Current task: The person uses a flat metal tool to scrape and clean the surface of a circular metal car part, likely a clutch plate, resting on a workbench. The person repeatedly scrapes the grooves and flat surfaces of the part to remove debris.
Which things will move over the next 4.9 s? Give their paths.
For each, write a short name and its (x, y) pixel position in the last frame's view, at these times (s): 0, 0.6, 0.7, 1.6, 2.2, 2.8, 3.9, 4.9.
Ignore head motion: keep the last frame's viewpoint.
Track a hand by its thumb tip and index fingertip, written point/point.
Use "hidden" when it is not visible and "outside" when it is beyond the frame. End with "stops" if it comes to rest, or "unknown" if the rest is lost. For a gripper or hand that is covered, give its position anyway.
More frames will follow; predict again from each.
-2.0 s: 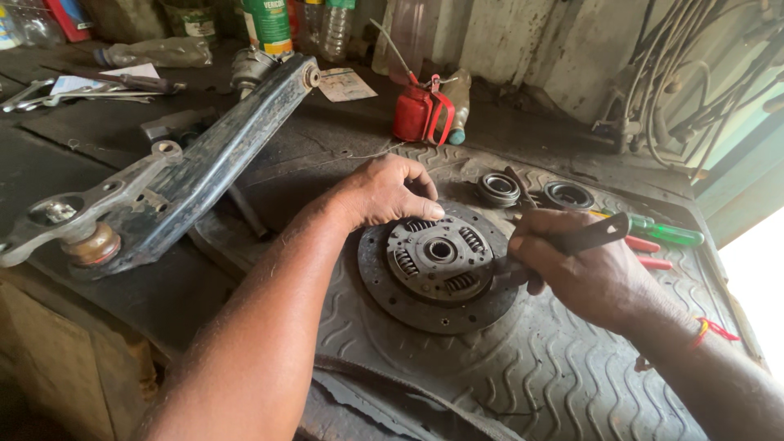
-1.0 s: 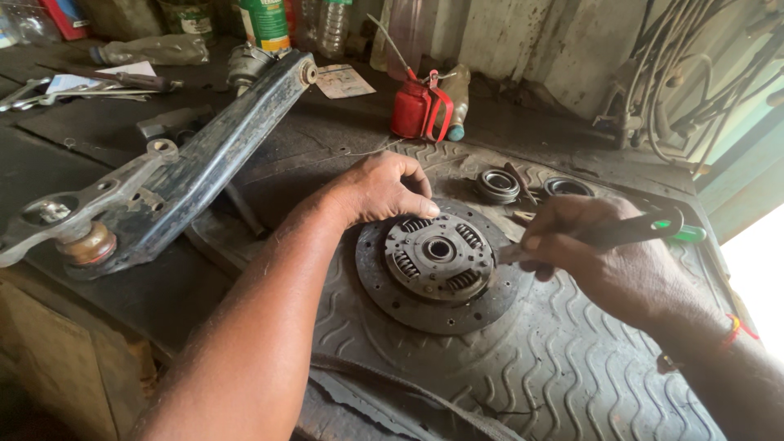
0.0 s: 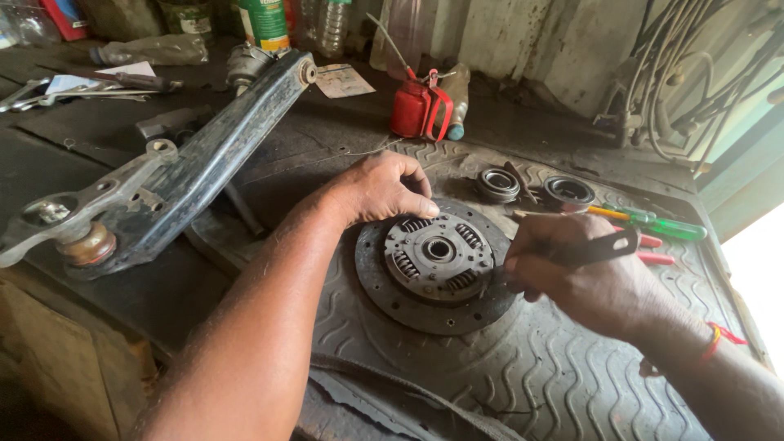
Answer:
flat metal scraper blade: (566, 257) (570, 253) (578, 245) (468, 323) (468, 323) (468, 323) (510, 291) (538, 227)
right hand: (511, 265)/(522, 275) (513, 263)/(528, 279) (509, 249)/(518, 269) (503, 296)/(509, 278) (530, 238)/(529, 240) (548, 231)/(563, 211) (516, 307)/(510, 276) (529, 227)/(545, 215)

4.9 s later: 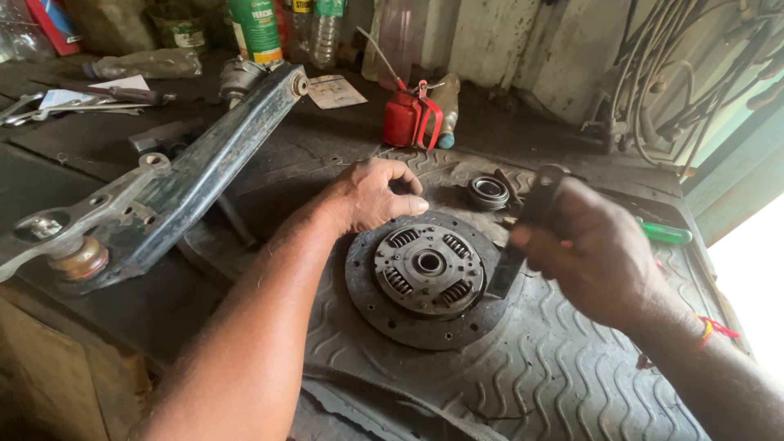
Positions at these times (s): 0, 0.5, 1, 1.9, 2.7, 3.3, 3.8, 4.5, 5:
round metal clutch plate: (426, 274) (428, 273) (426, 273) (428, 274) (424, 270) (426, 253) stops
flat metal scraper blade: (524, 233) (540, 234) (561, 249) (552, 240) (521, 275) (550, 225) (536, 223) (527, 233) (508, 259)
right hand: (515, 233)/(531, 221) (517, 265)/(505, 234) (502, 267)/(511, 243) (494, 274)/(502, 257) (474, 301)/(476, 290) (501, 251)/(510, 224) (500, 250)/(508, 212) (493, 261)/(494, 235) (483, 279)/(484, 261)

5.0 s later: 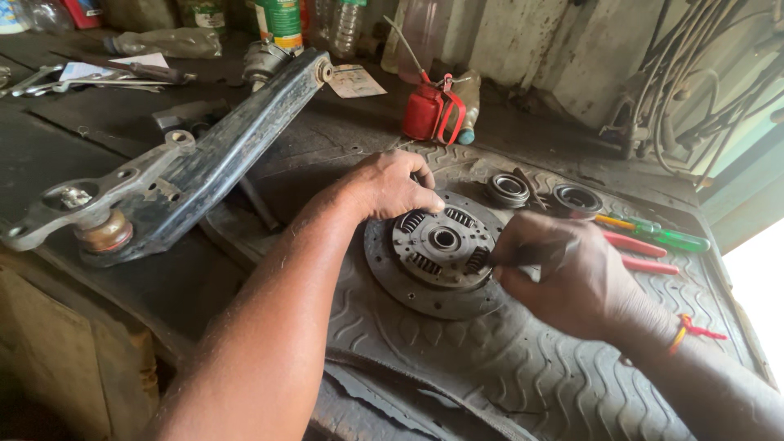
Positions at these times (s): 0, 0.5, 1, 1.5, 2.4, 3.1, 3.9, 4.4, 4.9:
flat metal scraper blade: (529, 256) (540, 236) (542, 239) (559, 226) (537, 241) (550, 230) (533, 235) (528, 217) (568, 211)
right hand: (504, 274)/(505, 256) (500, 256)/(511, 245) (495, 269)/(500, 263) (512, 247)/(511, 251) (498, 263)/(506, 253) (499, 250)/(507, 245) (503, 249)/(503, 238) (501, 240)/(511, 231) (521, 237)/(524, 233)

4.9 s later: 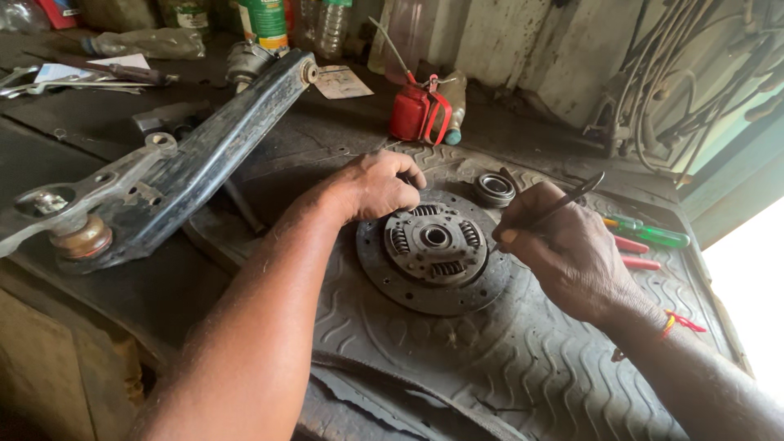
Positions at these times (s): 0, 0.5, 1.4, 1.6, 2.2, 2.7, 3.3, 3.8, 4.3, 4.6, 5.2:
flat metal scraper blade: (549, 209) (508, 236) (507, 239) (483, 271) (484, 270) (495, 268) (509, 266) (527, 273) (534, 287) (531, 283) (530, 268)
right hand: (504, 236)/(507, 232) (484, 261)/(492, 246) (476, 262)/(488, 242) (463, 291)/(472, 269) (461, 293)/(465, 273) (458, 289)/(452, 277) (470, 285)/(469, 268) (489, 293)/(487, 275) (497, 300)/(491, 283) (489, 301)/(480, 283) (477, 284)/(475, 268)

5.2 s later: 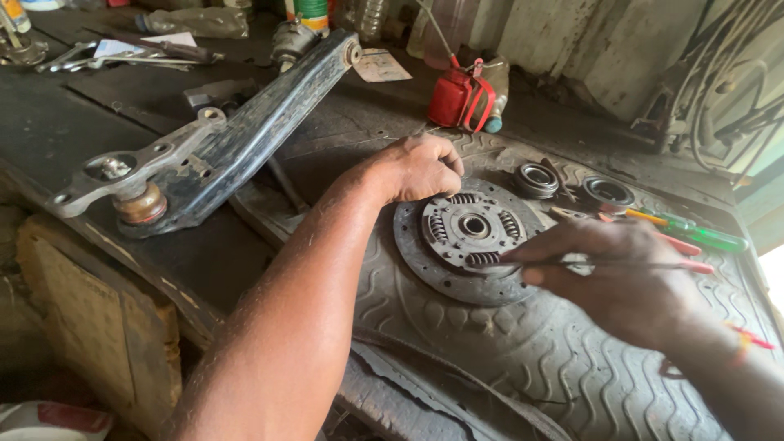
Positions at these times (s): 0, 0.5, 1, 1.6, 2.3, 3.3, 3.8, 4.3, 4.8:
round metal clutch plate: (470, 238) (473, 237) (475, 238) (471, 238) (475, 236) (467, 205) (468, 215) stops
flat metal scraper blade: (582, 263) (586, 279) (578, 280) (555, 269) (572, 255) (557, 236) (576, 216) (570, 215) (571, 226)
left hand: (451, 188)/(456, 178) (450, 187)/(455, 179) (454, 188)/(458, 178) (451, 188)/(456, 176) (470, 187)/(451, 174) (479, 179)/(456, 150) (473, 173)/(440, 146) (472, 166)/(449, 156) (469, 166)/(448, 154)
right hand: (522, 277)/(519, 260) (533, 298)/(522, 277) (532, 295)/(522, 275) (510, 290)/(502, 274) (523, 265)/(524, 251) (523, 251)/(523, 239) (549, 226)/(549, 210) (538, 224)/(538, 211) (542, 246)/(536, 229)

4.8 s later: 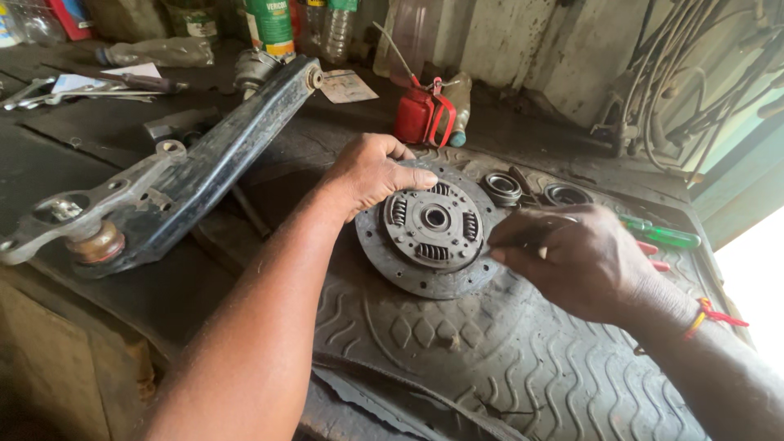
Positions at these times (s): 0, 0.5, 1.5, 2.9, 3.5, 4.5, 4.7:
flat metal scraper blade: (524, 236) (513, 236) (516, 227) (544, 249) (527, 246) (544, 236) (514, 262)
left hand: (431, 182)/(411, 171) (433, 181)/(412, 168) (431, 181)/(411, 171) (434, 193)/(406, 167) (437, 190)/(412, 173) (433, 190)/(405, 172) (425, 174)/(398, 159)
right hand: (499, 257)/(494, 241) (491, 247)/(492, 236) (476, 252)/(480, 236) (515, 255)/(511, 242) (501, 263)/(495, 253) (519, 249)/(514, 234) (503, 274)/(487, 255)

